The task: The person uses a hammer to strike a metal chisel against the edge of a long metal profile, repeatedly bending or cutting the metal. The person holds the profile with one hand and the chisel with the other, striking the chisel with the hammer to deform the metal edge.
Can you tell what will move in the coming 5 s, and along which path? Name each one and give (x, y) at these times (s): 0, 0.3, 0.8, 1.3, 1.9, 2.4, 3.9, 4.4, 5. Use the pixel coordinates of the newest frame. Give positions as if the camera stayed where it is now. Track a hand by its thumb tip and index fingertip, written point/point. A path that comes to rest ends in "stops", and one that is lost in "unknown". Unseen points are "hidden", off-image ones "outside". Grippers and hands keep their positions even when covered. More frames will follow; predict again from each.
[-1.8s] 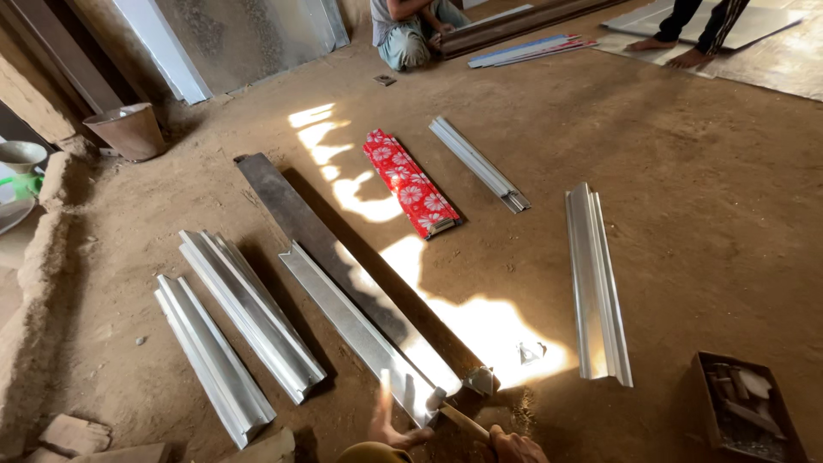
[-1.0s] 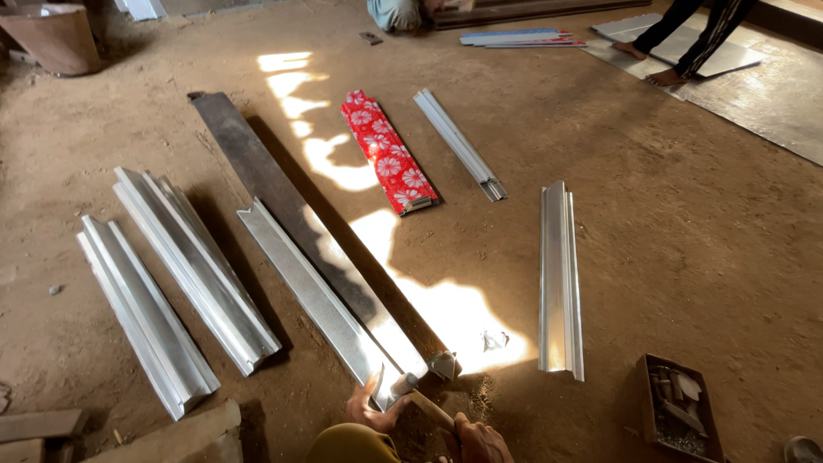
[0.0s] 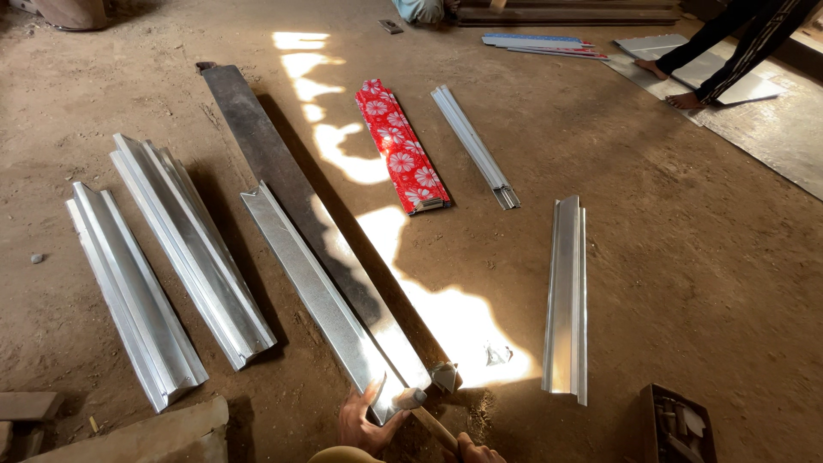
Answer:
folded silver metal profile: (321, 300) (314, 295) (335, 335) (347, 353) (347, 352) (338, 346) (396, 349) (377, 357) (376, 346)
long-headed hammer with wooden handle: (432, 422) (441, 430) (446, 433) (475, 460) (526, 429) outside hidden outside outside
left hand: (405, 409)/(382, 374) (404, 414)/(376, 382) (402, 416)/(382, 380) (403, 418)/(384, 383) (402, 418)/(386, 383) (401, 419)/(386, 387) outside outside (417, 412)/(421, 367)
right hand: (445, 445)/(457, 448) outside outside (459, 461)/(463, 453) (532, 450)/(521, 439) outside (411, 362)/(419, 343) (426, 397)/(422, 397) (422, 398)/(417, 395)

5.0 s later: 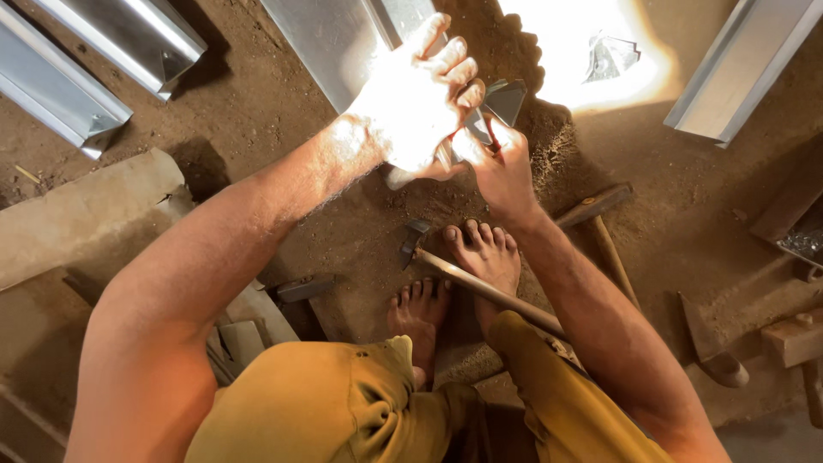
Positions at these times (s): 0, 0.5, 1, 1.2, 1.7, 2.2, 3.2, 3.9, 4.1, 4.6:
folded silver metal profile: (379, 58) (373, 75) (376, 79) (370, 70) (366, 66) (371, 71) (371, 69) outside outside (323, 0)
long-headed hammer with wooden handle: (607, 242) (611, 252) (549, 214) (585, 241) (557, 193) (599, 250) (705, 300) (642, 238) stops
small cross-peen hammer with wooden handle: (476, 286) (476, 286) (476, 286) (476, 286) (476, 286) (476, 286) (476, 286) (463, 260) (514, 249) (508, 192)
left hand: (455, 160)/(470, 85) (452, 171)/(489, 71) (454, 154)/(481, 78) (456, 151)/(476, 81) (451, 157)/(478, 81) (454, 154)/(478, 81) (448, 158)/(475, 87) (399, 88)/(412, 45) (415, 72)/(416, 21) (492, 33)/(411, 30)
right hand: (465, 140)/(457, 130) (612, 290)/(637, 280) (577, 274)/(584, 280) (577, 272)/(586, 272) (579, 260)/(583, 268) (575, 273)/(581, 275) (592, 280)/(576, 272) (459, 273)/(458, 240) (515, 269)/(521, 247) (500, 182)/(479, 202)

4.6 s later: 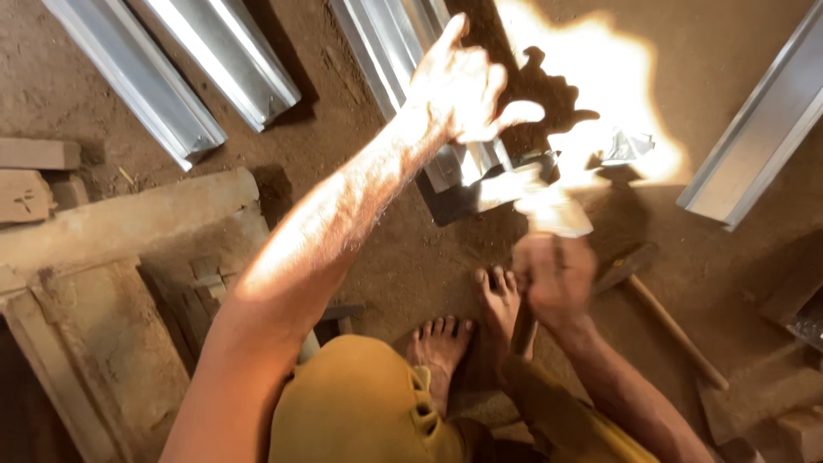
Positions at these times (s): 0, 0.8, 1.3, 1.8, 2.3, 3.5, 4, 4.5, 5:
folded silver metal profile: (411, 77) (333, 88) outside (230, 106) stops
folded silver metal profile: (759, 122) (759, 122) (759, 122) (759, 122) (758, 96) (422, 96) (429, 128) (436, 140) (426, 131)
small cross-peen hammer with wooden handle: (543, 238) (495, 286) (521, 290) stops
small triangular metal piece: hidden hidden hidden hidden (563, 164) (540, 172) (580, 256) (530, 249) (524, 250)
left hand: (537, 115)/(470, 105) (378, 121)/(325, 85) (140, 79)/(95, 61) (121, 28)/(36, 48) (421, 95)/(430, 53) (438, 191)/(470, 134) (479, 223)/(494, 164) (486, 235)/(508, 176) (502, 229)/(495, 191)
right hand: (537, 228)/(516, 244) (510, 298)/(507, 273) (491, 296)/(477, 278) (552, 284)/(541, 255) (702, 235)/(697, 203) (547, 200)/(552, 188) (569, 265)/(582, 233) (513, 242)/(539, 209) (509, 256)/(520, 223)

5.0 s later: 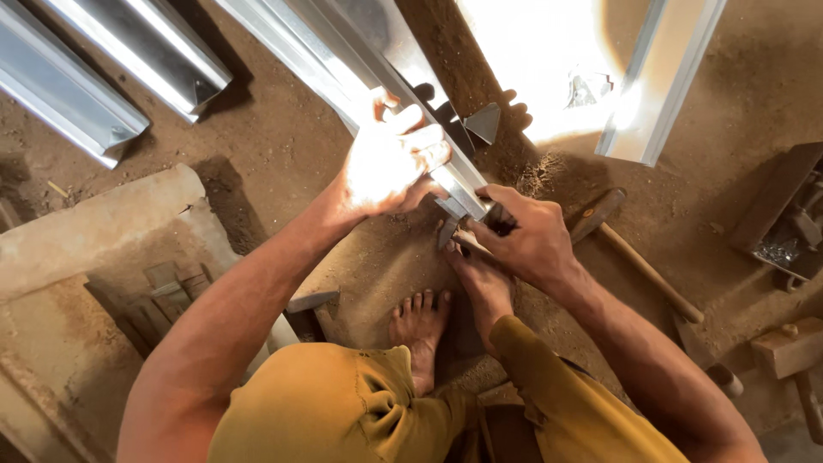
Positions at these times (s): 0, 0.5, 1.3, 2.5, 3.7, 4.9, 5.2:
folded silver metal profile: (360, 96) (337, 93) (356, 100) (358, 112) (384, 144) (365, 139) (380, 135)
long-headed hammer with wooden handle: (633, 257) (633, 257) (633, 257) (633, 257) (633, 257) (616, 240) (603, 238)
small cross-peen hammer with wooden handle: (463, 242) (463, 242) (517, 235) (525, 242) (486, 255) stops
left hand: (459, 193)/(447, 154) (462, 230)/(435, 170) (420, 167)/(410, 146) (441, 212)/(444, 190) (445, 210)/(412, 173) (427, 209)/(396, 167) (433, 199)/(403, 159)
right hand: (474, 221)/(481, 184) (438, 259)/(500, 167) (512, 194)/(535, 196) (520, 238)/(527, 237) (513, 227)/(501, 223) (626, 259)/(651, 239) (607, 282)/(625, 256)

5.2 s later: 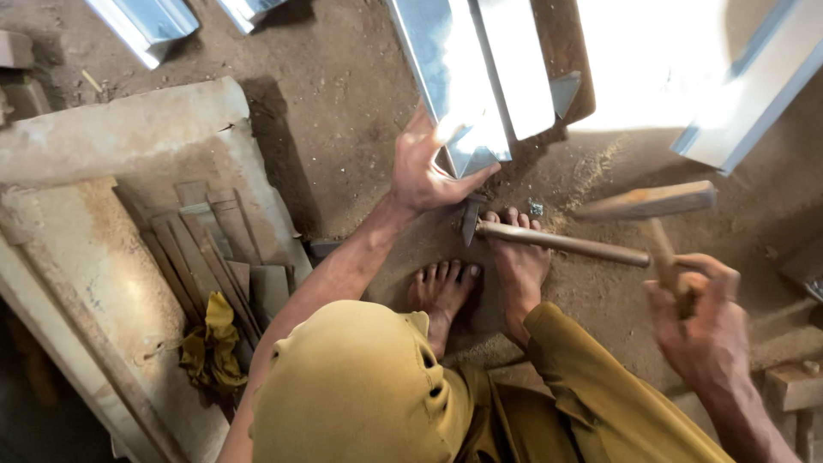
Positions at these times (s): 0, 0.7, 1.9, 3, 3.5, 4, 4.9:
folded silver metal profile: (450, 84) (447, 71) (450, 57) (502, 39) (551, 47) (453, 28) (450, 30)
long-headed hammer with wooden handle: (661, 242) (546, 201) (641, 260) (681, 256) (681, 256) (681, 256) (670, 262)
left hand: (492, 166)/(473, 114) (494, 166)/(475, 120) (489, 149)/(479, 104) (459, 285)/(451, 271) (468, 281)/(452, 272) (538, 215)/(552, 123) (516, 152)/(552, 61)
right hand: (650, 288)/(675, 265) (572, 252)/(589, 251) (630, 277)/(653, 265) (544, 134)/(557, 108) (563, 76)/(559, 65) (519, 122)/(511, 119) (658, 308)/(678, 295)

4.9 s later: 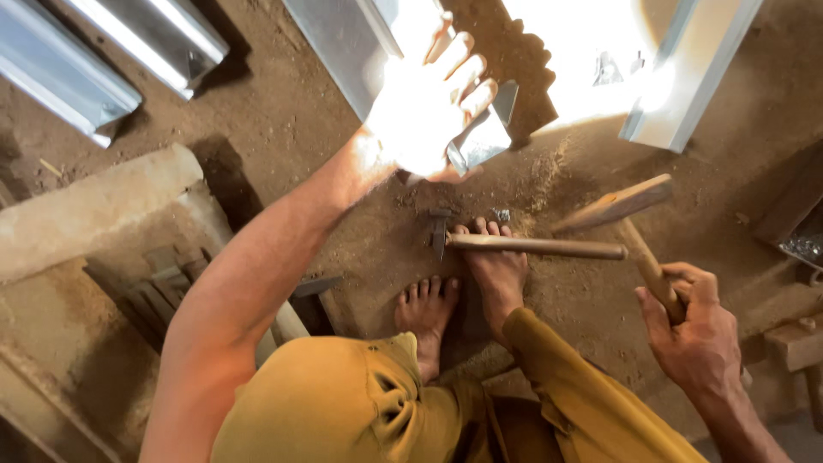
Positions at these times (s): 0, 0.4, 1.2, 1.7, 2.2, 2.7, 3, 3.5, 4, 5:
folded silver metal profile: (379, 64) (379, 61) (387, 73) (390, 55) (392, 51) outside outside (344, 7) (357, 17) outside
long-headed hammer with wooden handle: (639, 247) (543, 201) (593, 250) (728, 302) (770, 332) (684, 272) stops
small cross-peen hammer with wooden handle: (521, 244) (521, 244) (521, 244) (521, 244) (521, 244) (521, 244) (506, 244) (529, 178) (434, 224) (559, 212)
left hand: (468, 167)/(483, 77) (471, 152)/(477, 81) (462, 165)/(484, 79) (459, 171)/(478, 85) (461, 172)/(478, 91) (488, 253)/(487, 196) (401, 104)/(411, 56) (475, 37)/(404, 48) (488, 37)/(407, 49) (457, 40)/(397, 59)
right hand: (636, 294)/(654, 277) (570, 257)/(583, 257) (574, 260)/(584, 260) (660, 355)/(626, 310) (613, 315)/(591, 284) (585, 263)/(595, 237) (465, 254)/(470, 229) (503, 200)/(502, 190) (453, 214)/(453, 193) (606, 110)/(621, 102)

